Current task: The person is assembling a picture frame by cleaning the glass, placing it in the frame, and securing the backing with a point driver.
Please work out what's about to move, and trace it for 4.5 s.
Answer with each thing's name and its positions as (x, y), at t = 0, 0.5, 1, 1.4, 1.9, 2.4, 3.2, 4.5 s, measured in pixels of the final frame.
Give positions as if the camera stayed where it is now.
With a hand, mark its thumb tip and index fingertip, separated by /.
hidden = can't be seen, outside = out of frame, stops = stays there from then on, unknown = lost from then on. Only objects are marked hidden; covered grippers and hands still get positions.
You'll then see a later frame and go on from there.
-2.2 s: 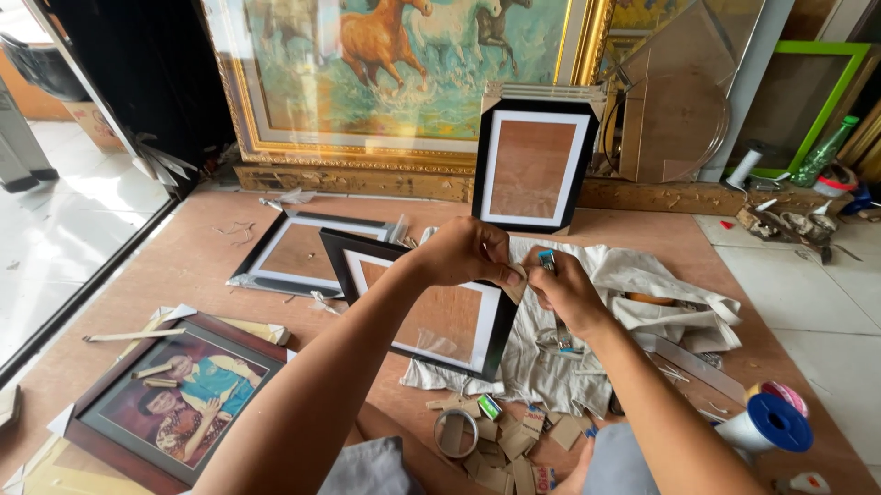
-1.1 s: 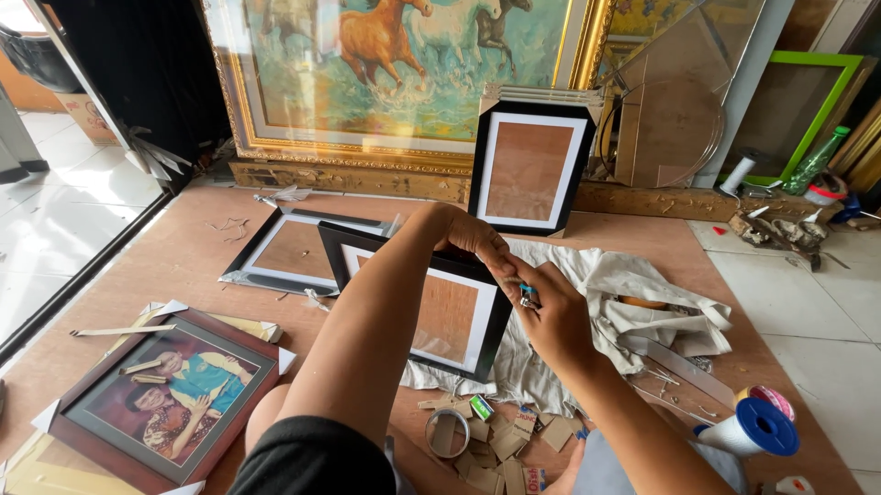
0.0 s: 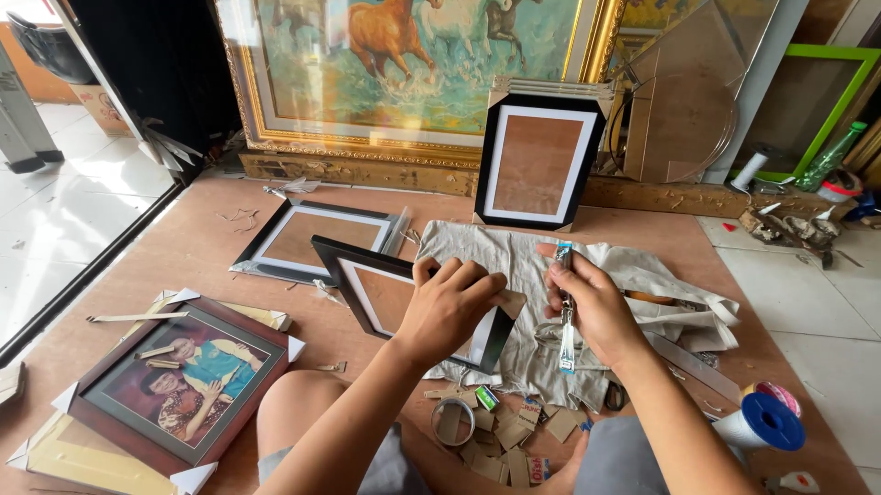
black picture frame with white mat: (410, 302) (371, 323) (373, 350) (372, 354) (373, 353) (372, 354) (436, 286) (440, 309)
metal stapler with blue tips: (566, 308) (501, 343) (494, 386) (490, 394) (496, 396) (510, 385) (560, 256) (574, 298)
cardboard corner piece: (511, 302) (495, 361) (490, 407) (481, 408) (483, 412) (483, 411) (528, 253) (521, 360)
left hand: (506, 301)/(500, 283) (487, 358)/(486, 343) (479, 400)/(472, 386) (476, 416)/(469, 358) (476, 418)/(475, 371) (480, 417)/(473, 372) (349, 261)/(316, 262) (457, 276)/(437, 269)
right hand: (555, 265)/(540, 252) (497, 376)/(488, 320) (482, 424)/(469, 375) (480, 423)/(470, 385) (482, 420)/(475, 391) (488, 433)/(479, 394) (540, 237)/(529, 237) (546, 300)/(535, 303)

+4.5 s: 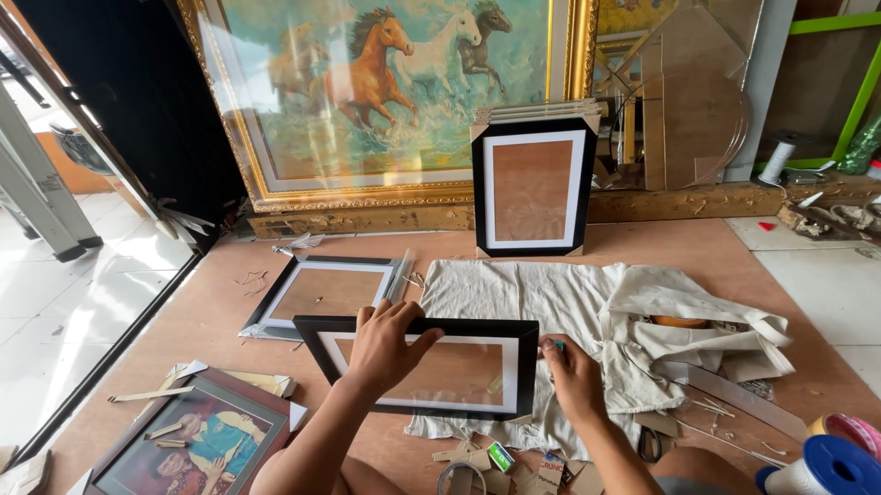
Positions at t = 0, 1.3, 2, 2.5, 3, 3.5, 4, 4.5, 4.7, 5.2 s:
metal stapler with blue tips: (557, 352) (562, 409) stops
cardboard corner piece: hidden hidden hidden (592, 330) (541, 332) (528, 340) (537, 336) (538, 324) (536, 323) (532, 331)
left hand: (441, 331)/(421, 324) (478, 284)/(443, 302) (476, 288)/(446, 308) (474, 286)/(460, 298) (512, 364)/(520, 324) (520, 357)/(521, 330) (528, 343)/(519, 330) (537, 329)/(515, 323) stops
right hand: (547, 344)/(538, 347) (536, 480)/(535, 444) (547, 455)/(549, 446) (581, 342)/(602, 325) (546, 344)/(551, 326) (536, 355)/(557, 326) (560, 357)/(577, 353) (517, 376)/(550, 336) (515, 370)/(547, 330) (531, 359)/(552, 328)

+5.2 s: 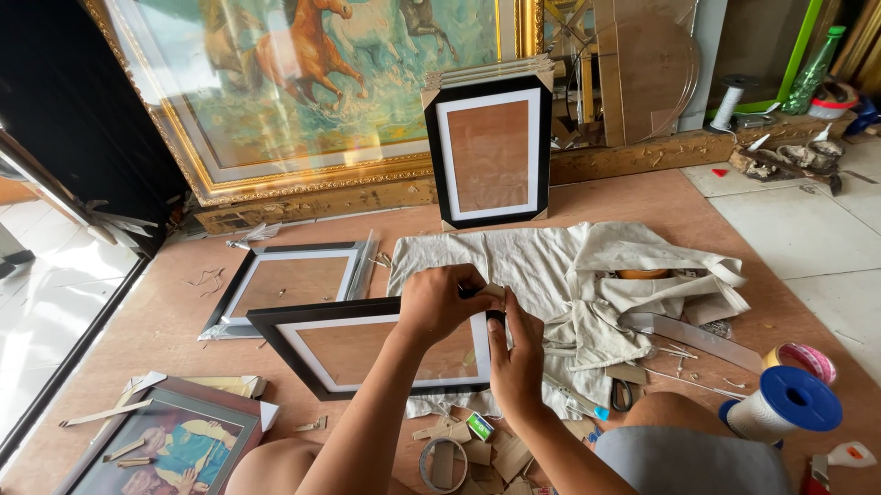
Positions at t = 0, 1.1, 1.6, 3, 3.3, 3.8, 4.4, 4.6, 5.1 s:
black picture frame with white mat: (377, 348) (373, 352) (365, 369) (359, 408) (368, 419) stops
metal stapler with blue tips: (575, 397) (536, 341) (527, 324) (533, 382) (528, 404) (522, 421) (520, 420) (517, 421) (525, 413)
cardboard corner piece: (493, 296) hidden hidden (500, 388) (497, 397) stops
left hand: (498, 300)/(476, 296) (500, 315)/(490, 304) (508, 361)/(494, 350) (498, 413)/(498, 405) (500, 436)/(502, 427) (497, 433)/(502, 424) (495, 435)/(495, 430) stops
right hand: (493, 324)/(513, 291) (527, 348)/(538, 345) (525, 323)/(530, 344) (512, 390)/(530, 383) (518, 431)/(527, 395) (516, 451)/(509, 404) (521, 450)/(514, 412) (507, 449)/(513, 418) (513, 457)/(511, 401)

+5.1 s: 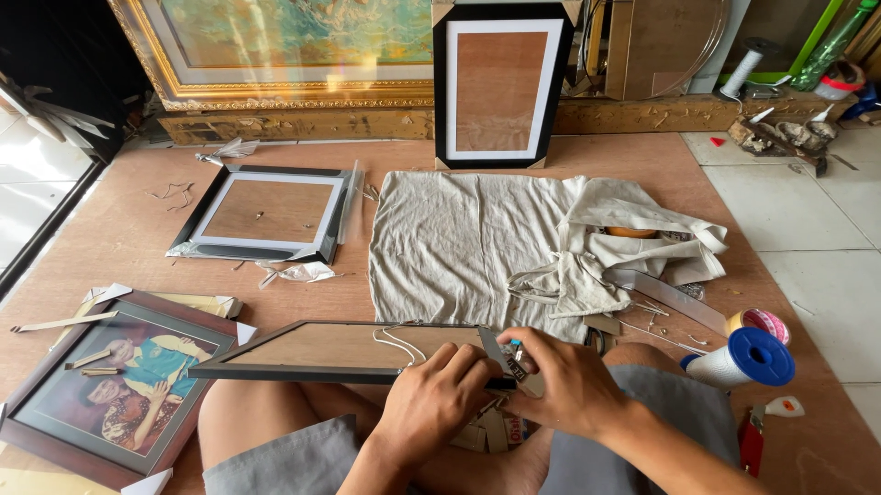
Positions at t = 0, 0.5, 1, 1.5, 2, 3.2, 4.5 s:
black picture frame with white mat: (358, 351) (359, 348) (358, 346) (356, 342) (362, 303) (352, 339) (348, 335)
metal stapler with blue tips: (516, 357) (551, 350) (551, 341) (564, 332) (524, 349) (506, 352) (505, 362)
cardboard corner piece: (490, 341) (490, 341) (489, 341) (492, 338) (494, 298) (481, 331) (477, 330)
left hand: (487, 378)/(489, 375) (499, 383)/(490, 371) (496, 387)/(486, 377) (500, 375)/(489, 363) (505, 305)/(490, 292) (486, 368)/(490, 358) (484, 370)/(489, 354)
right hand: (500, 397)/(503, 345) (515, 364)/(506, 356) (514, 365)/(510, 373) (533, 327)/(536, 327) (504, 340)/(515, 300) (498, 388)/(495, 332) (499, 372)/(494, 345)

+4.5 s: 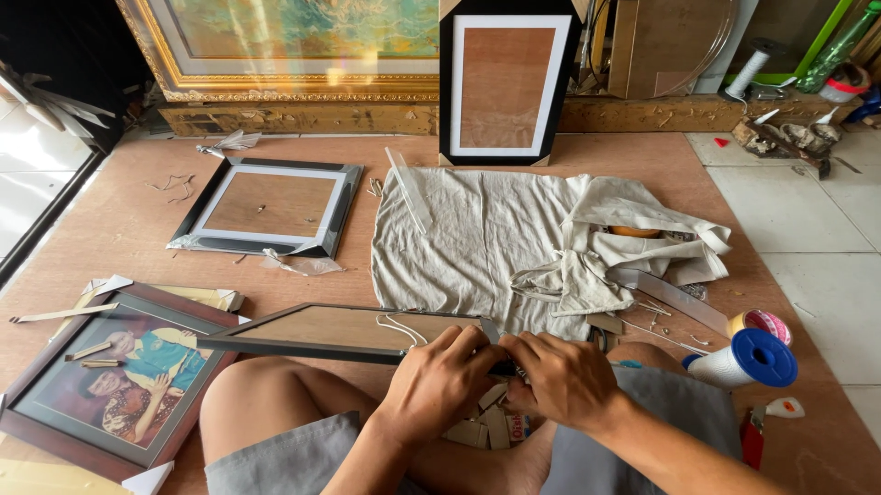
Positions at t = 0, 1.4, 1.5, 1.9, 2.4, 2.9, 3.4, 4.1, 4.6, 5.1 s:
black picture frame with white mat: (358, 333) (364, 267) (362, 266) (363, 267) (382, 266) (386, 264) (380, 262) (360, 274) (346, 289) (349, 291)
metal stapler with blue tips: (515, 362) (528, 252) (526, 255) (525, 248) (524, 254) (514, 252) (513, 243) (540, 283) (496, 299) (491, 314)
cardboard corner piece: (489, 330) (490, 253) (489, 254) (489, 251) (489, 243) (487, 237) (484, 235) (490, 285) (486, 318) (489, 326)
left hand: (495, 370)/(500, 354) (483, 251)/(478, 244) (484, 254)/(478, 245) (486, 253)/(479, 249) (489, 238)/(485, 231) (487, 240)/(479, 227) (492, 238)/(485, 226) (490, 286)/(483, 270) (479, 314)/(476, 304) (485, 328)/(475, 308)
right hand: (509, 371)/(504, 344) (509, 245)/(498, 244) (503, 243)/(496, 242) (495, 249)/(494, 245) (496, 236)/(501, 240) (493, 241)/(491, 222) (491, 235)/(487, 229) (524, 250)/(523, 273) (490, 329)/(475, 289) (488, 335)/(470, 305)

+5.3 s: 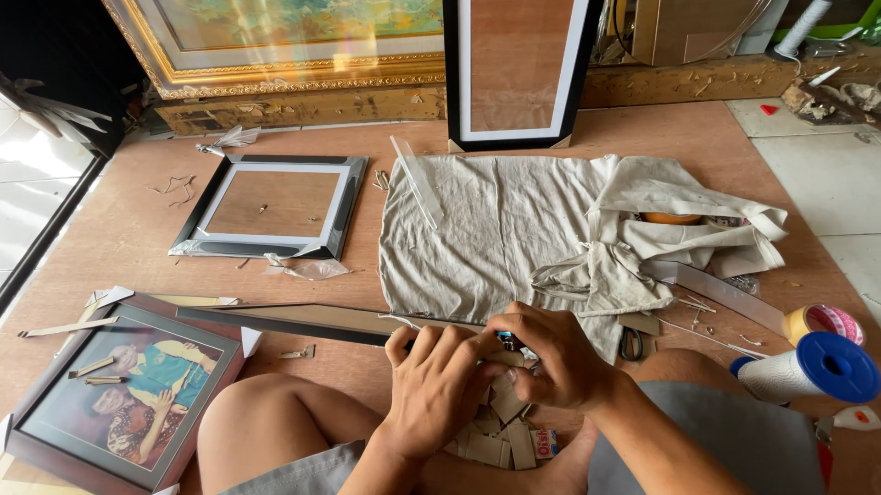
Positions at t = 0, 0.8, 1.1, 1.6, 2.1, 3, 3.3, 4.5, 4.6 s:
black picture frame with white mat: (344, 323) (344, 321) (344, 313) (380, 282) (444, 244) (409, 238) (401, 242) (387, 265) (386, 267)
metal stapler with blue tips: (511, 342) (513, 340) (512, 327) (545, 258) (631, 262) (488, 330) (494, 361) (589, 248) (589, 253)
cardboard corner piece: (505, 357) (506, 351) (504, 338) (510, 255) (612, 249) hidden hidden hidden hidden
left hand: (502, 359)/(490, 342) (505, 354)/(494, 316) (500, 343)/(493, 303) (336, 261)/(263, 252) (348, 199)/(308, 219) (472, 202)/(419, 174) (471, 196)/(417, 173) (499, 250)/(506, 180) (497, 250)/(504, 181)
right hand: (510, 371)/(490, 334) (505, 358)/(491, 335) (511, 351)/(490, 318) (523, 251)/(513, 251) (630, 238)/(616, 239) (483, 346)/(479, 338) (453, 392)/(448, 369) (548, 220)/(563, 210) (546, 223)/(566, 217)

